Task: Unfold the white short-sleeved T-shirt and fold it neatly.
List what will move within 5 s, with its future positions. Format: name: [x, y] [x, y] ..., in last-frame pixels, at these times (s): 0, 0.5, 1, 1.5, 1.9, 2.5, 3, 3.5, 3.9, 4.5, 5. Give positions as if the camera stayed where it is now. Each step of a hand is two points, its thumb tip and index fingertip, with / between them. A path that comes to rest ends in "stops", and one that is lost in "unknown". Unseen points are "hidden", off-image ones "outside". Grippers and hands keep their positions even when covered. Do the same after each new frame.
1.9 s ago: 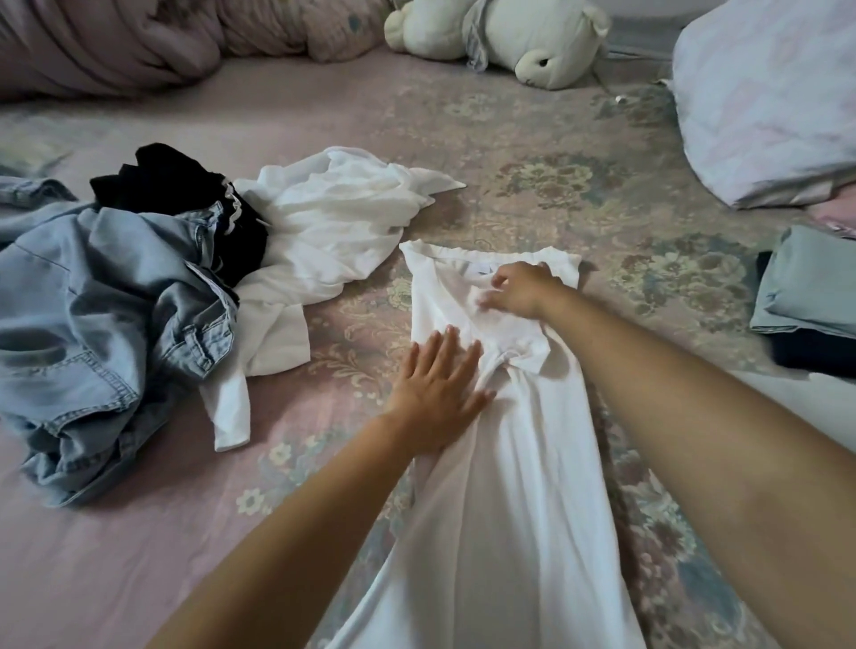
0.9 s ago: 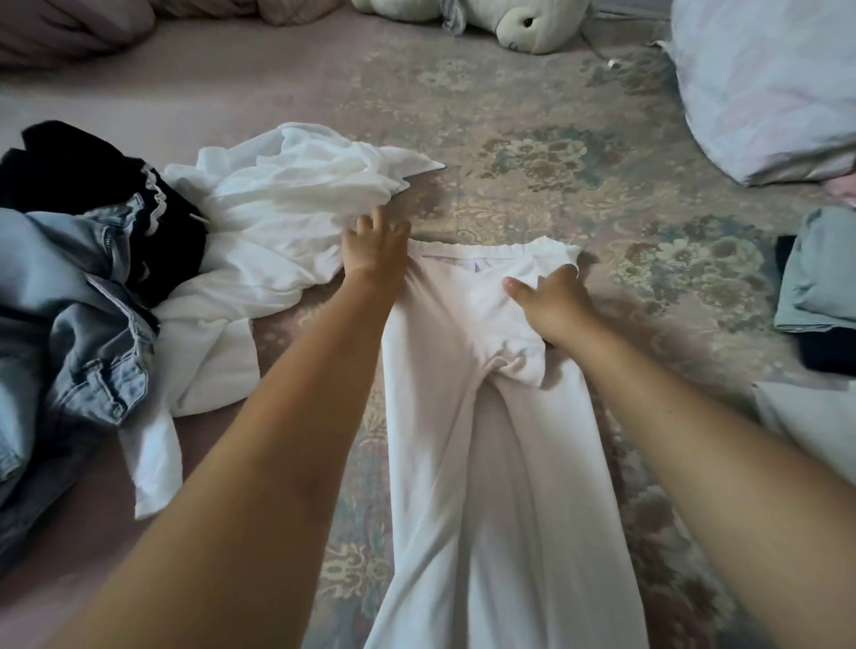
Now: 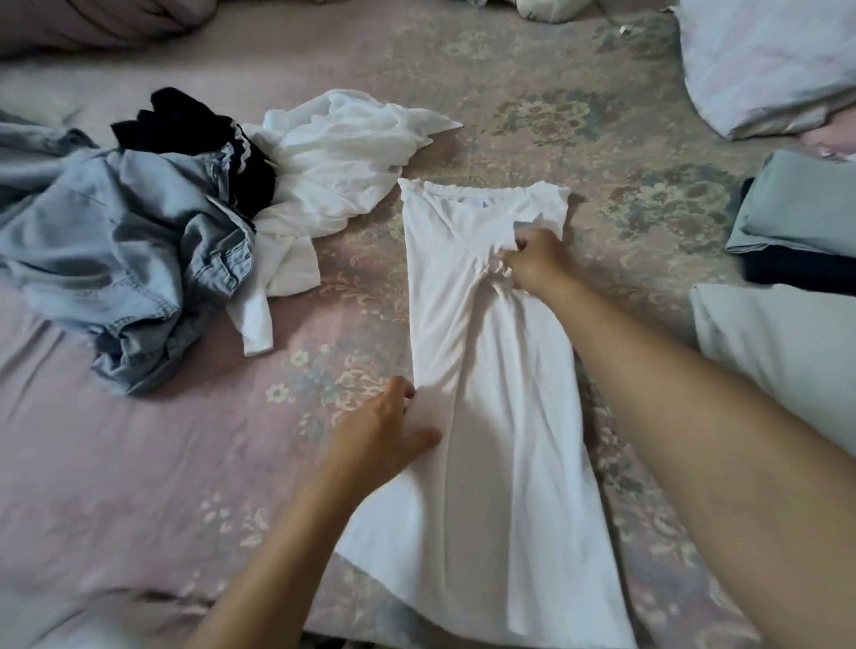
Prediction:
white short-sleeved T-shirt: [488, 375] [493, 404] [501, 423] [493, 422] [492, 412] [498, 430] [499, 425] [502, 444] [500, 421] [501, 435] [496, 430]
left hand: [435, 431]/[410, 396] [451, 630]/[480, 594] [385, 641]/[418, 601] [380, 620]/[404, 601] [396, 593]/[414, 529] [530, 632]/[534, 626] [548, 612]/[542, 568] [549, 590]/[567, 602] [545, 630]/[546, 644] [401, 600]/[396, 585] [365, 640]/[399, 642]
right hand: [507, 256]/[511, 257] [538, 623]/[541, 522] [584, 632]/[575, 597] [611, 643]/[604, 621] [554, 607]/[560, 573] [627, 629]/[635, 613] [623, 599]/[625, 590] [590, 598]/[604, 576] [643, 610]/[633, 594] [494, 613]/[488, 559] [469, 600]/[464, 584]

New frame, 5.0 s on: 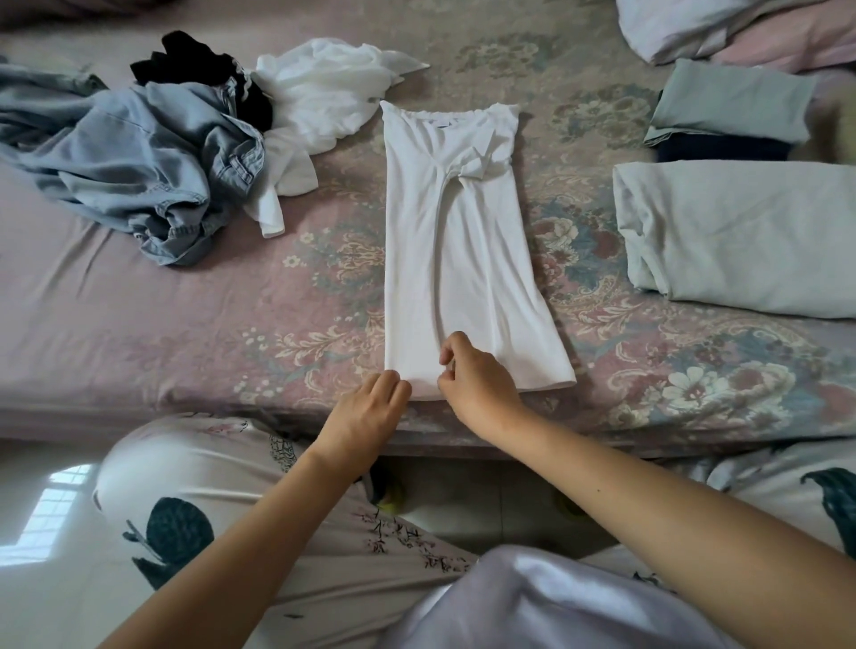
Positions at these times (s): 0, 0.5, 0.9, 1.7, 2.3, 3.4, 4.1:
white short-sleeved T-shirt: [459, 248] [457, 249] [459, 265] [464, 273] [455, 231] [453, 239] [452, 223]
left hand: [374, 417]/[399, 400] [427, 393]/[434, 345] [403, 412]/[436, 396] [405, 271]/[396, 285] [379, 177]/[383, 188] [369, 178]/[357, 182] [433, 300]/[419, 259]
right hand: [446, 369]/[442, 357] [530, 401]/[510, 346] [559, 403]/[521, 382] [522, 267]/[534, 273] [505, 165]/[516, 174] [507, 166]/[518, 160] [502, 294]/[497, 254]

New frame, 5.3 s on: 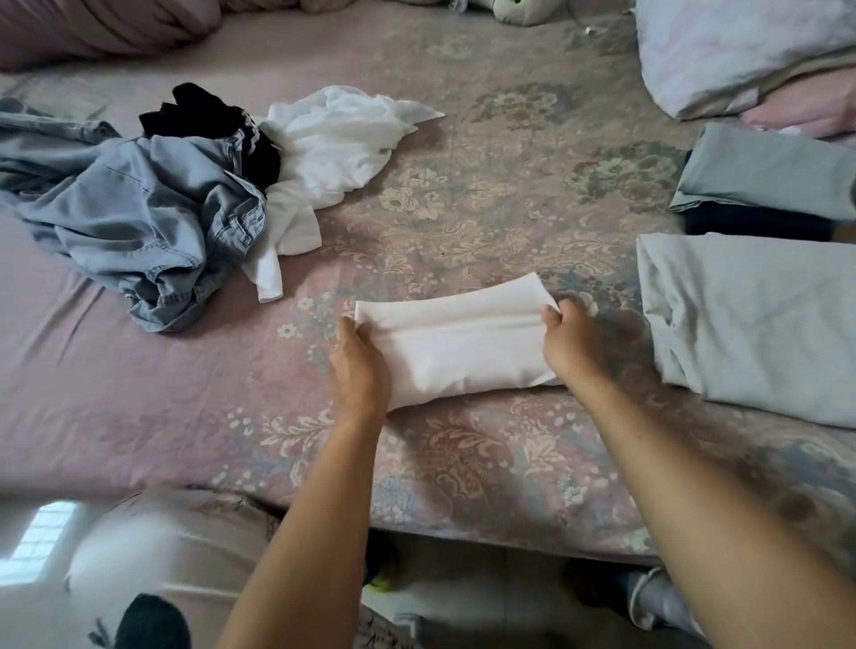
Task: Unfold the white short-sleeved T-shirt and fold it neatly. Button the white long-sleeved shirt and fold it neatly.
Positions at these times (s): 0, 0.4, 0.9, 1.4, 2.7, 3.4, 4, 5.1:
white short-sleeved T-shirt: [457, 344] [457, 335] [465, 328] [468, 327] [495, 351] [752, 153] [817, 136] hidden
left hand: [353, 326]/[354, 333] [367, 324]/[362, 334] [361, 303]/[358, 312] [443, 326]/[430, 285] [406, 337]/[379, 335] [622, 160]/[603, 167] [756, 146]/[758, 118] [379, 293]/[361, 270]
right hand: [551, 300]/[551, 318] [551, 307]/[559, 324] [551, 273]/[559, 281] [514, 310]/[515, 273] [528, 331]/[546, 322] [757, 164]/[766, 170] [808, 154]/[825, 125] [349, 247]/[337, 215]

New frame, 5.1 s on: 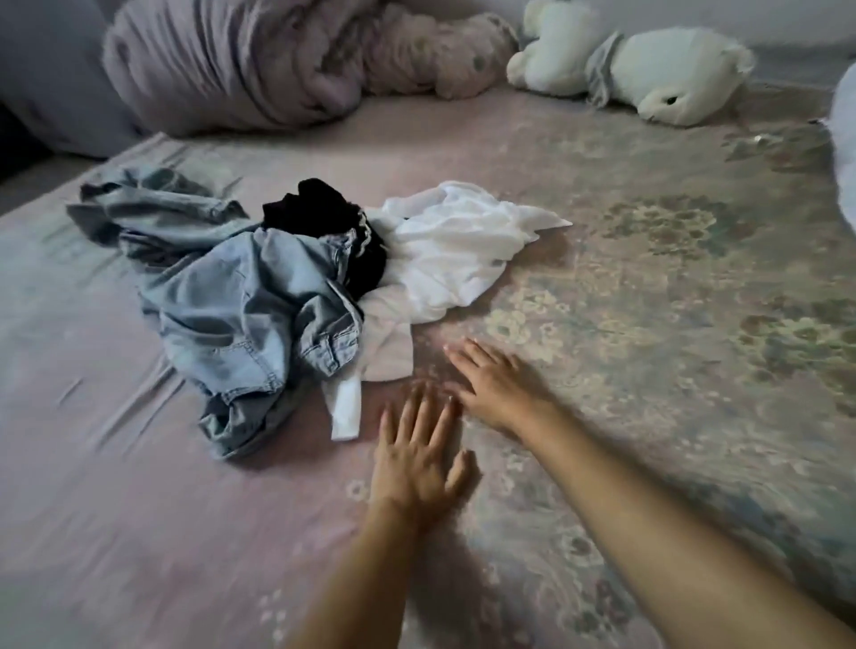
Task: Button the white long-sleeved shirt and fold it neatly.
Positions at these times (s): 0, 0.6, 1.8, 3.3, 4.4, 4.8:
white long-sleeved button shirt: [441, 254] [441, 254] [476, 336] [528, 357] [517, 492] [497, 476]
left hand: [468, 451]/[451, 408] [458, 450]/[448, 405] outside [515, 606]/[482, 585] outside outside/[554, 632]
right hand: [442, 380]/[436, 338] [528, 364]/[533, 370] [617, 539]/[622, 474] [719, 499]/[705, 489] outside outside

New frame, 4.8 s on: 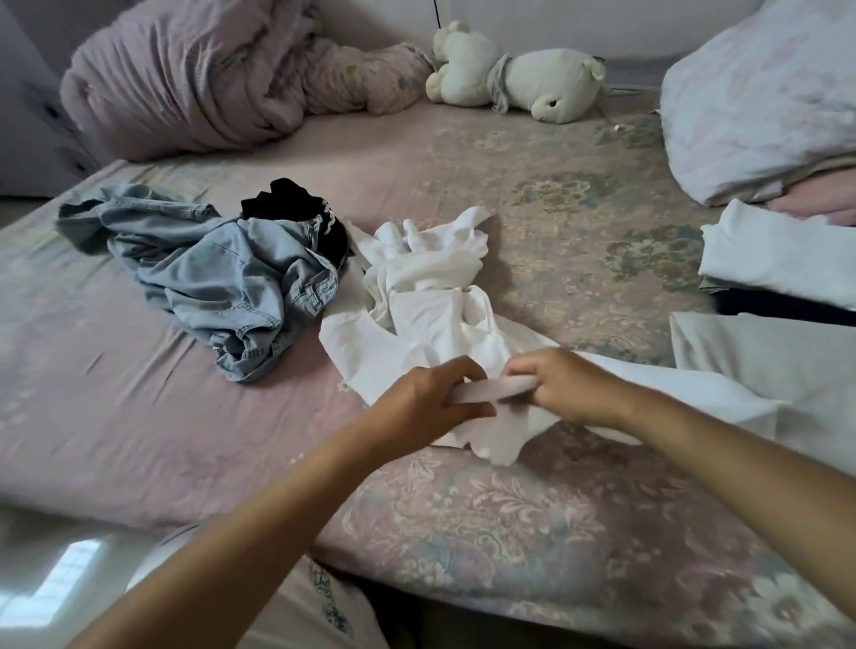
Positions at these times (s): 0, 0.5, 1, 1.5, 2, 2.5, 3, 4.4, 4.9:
white long-sleeved button shirt: [441, 335] [471, 354] [478, 402] [476, 406] [499, 412] [491, 427] [480, 427] [476, 422] [467, 405]
left hand: [484, 415]/[477, 384] [422, 389]/[405, 390] [463, 458]/[456, 406] [458, 426]/[450, 396] [467, 321]/[457, 298] [421, 397]/[436, 395] [440, 397]/[429, 399] [423, 354]/[439, 345] [383, 321]/[394, 306]
right hand: [521, 396]/[505, 394] [596, 444]/[603, 411] [559, 479]/[528, 416] [496, 334]/[497, 330] [605, 370]/[598, 340] [505, 302]/[497, 289] [436, 304]/[450, 311] [448, 335]/[399, 332] [421, 317]/[432, 312]

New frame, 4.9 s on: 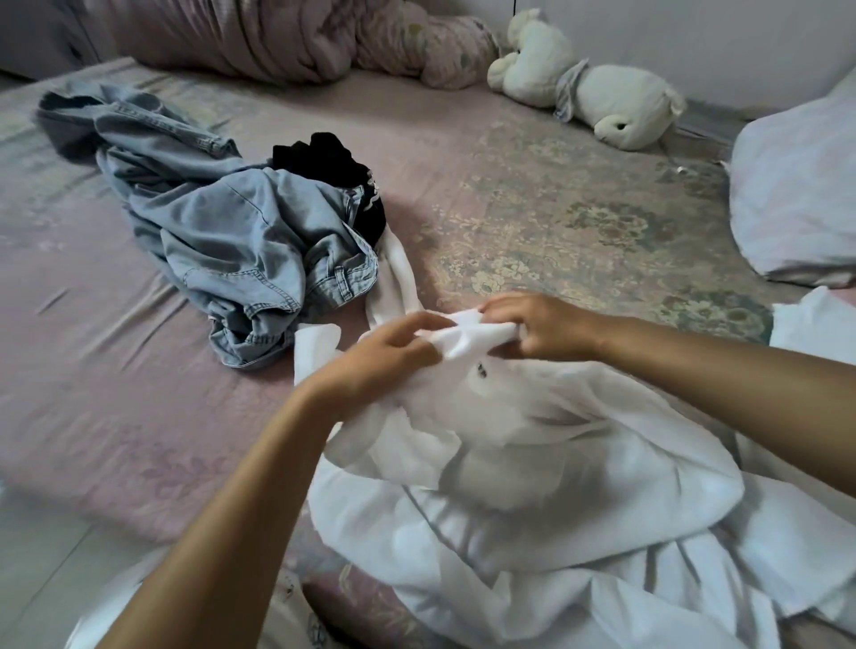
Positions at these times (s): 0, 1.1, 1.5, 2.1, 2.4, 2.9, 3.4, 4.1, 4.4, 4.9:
white long-sleeved button shirt: [528, 475] outside outside outside outside hidden hidden hidden hidden [706, 199]

